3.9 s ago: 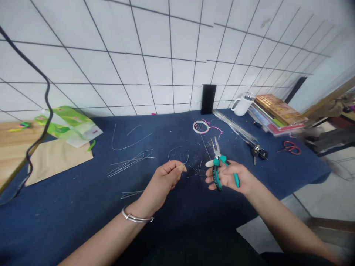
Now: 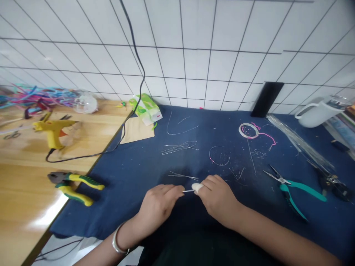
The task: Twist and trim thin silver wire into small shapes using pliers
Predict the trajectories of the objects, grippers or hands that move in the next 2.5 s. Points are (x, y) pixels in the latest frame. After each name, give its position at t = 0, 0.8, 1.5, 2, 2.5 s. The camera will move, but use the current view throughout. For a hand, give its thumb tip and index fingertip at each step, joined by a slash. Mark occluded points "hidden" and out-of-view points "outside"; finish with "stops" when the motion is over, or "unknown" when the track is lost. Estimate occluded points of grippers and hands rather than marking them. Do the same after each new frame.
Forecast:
small bundle of short silver wires: (188, 191) (183, 177) (191, 179) hidden hidden
thin bunch of straight silver wires: (183, 176) (183, 176) (190, 179) hidden hidden
left hand: (179, 195)/(184, 191) (179, 177)/(184, 165) (183, 176)/(186, 179) (165, 165)/(168, 161) (165, 171)/(166, 173)
right hand: (202, 192)/(202, 198) (192, 183)/(195, 178) (211, 171)/(210, 170) (208, 176)/(211, 178) (206, 181)/(209, 183)

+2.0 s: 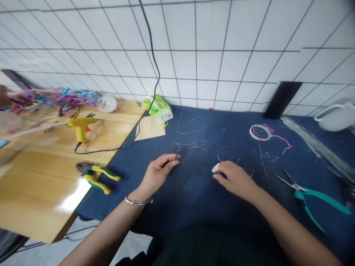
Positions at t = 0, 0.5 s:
left hand: (176, 162)/(178, 158) (175, 168)/(175, 170)

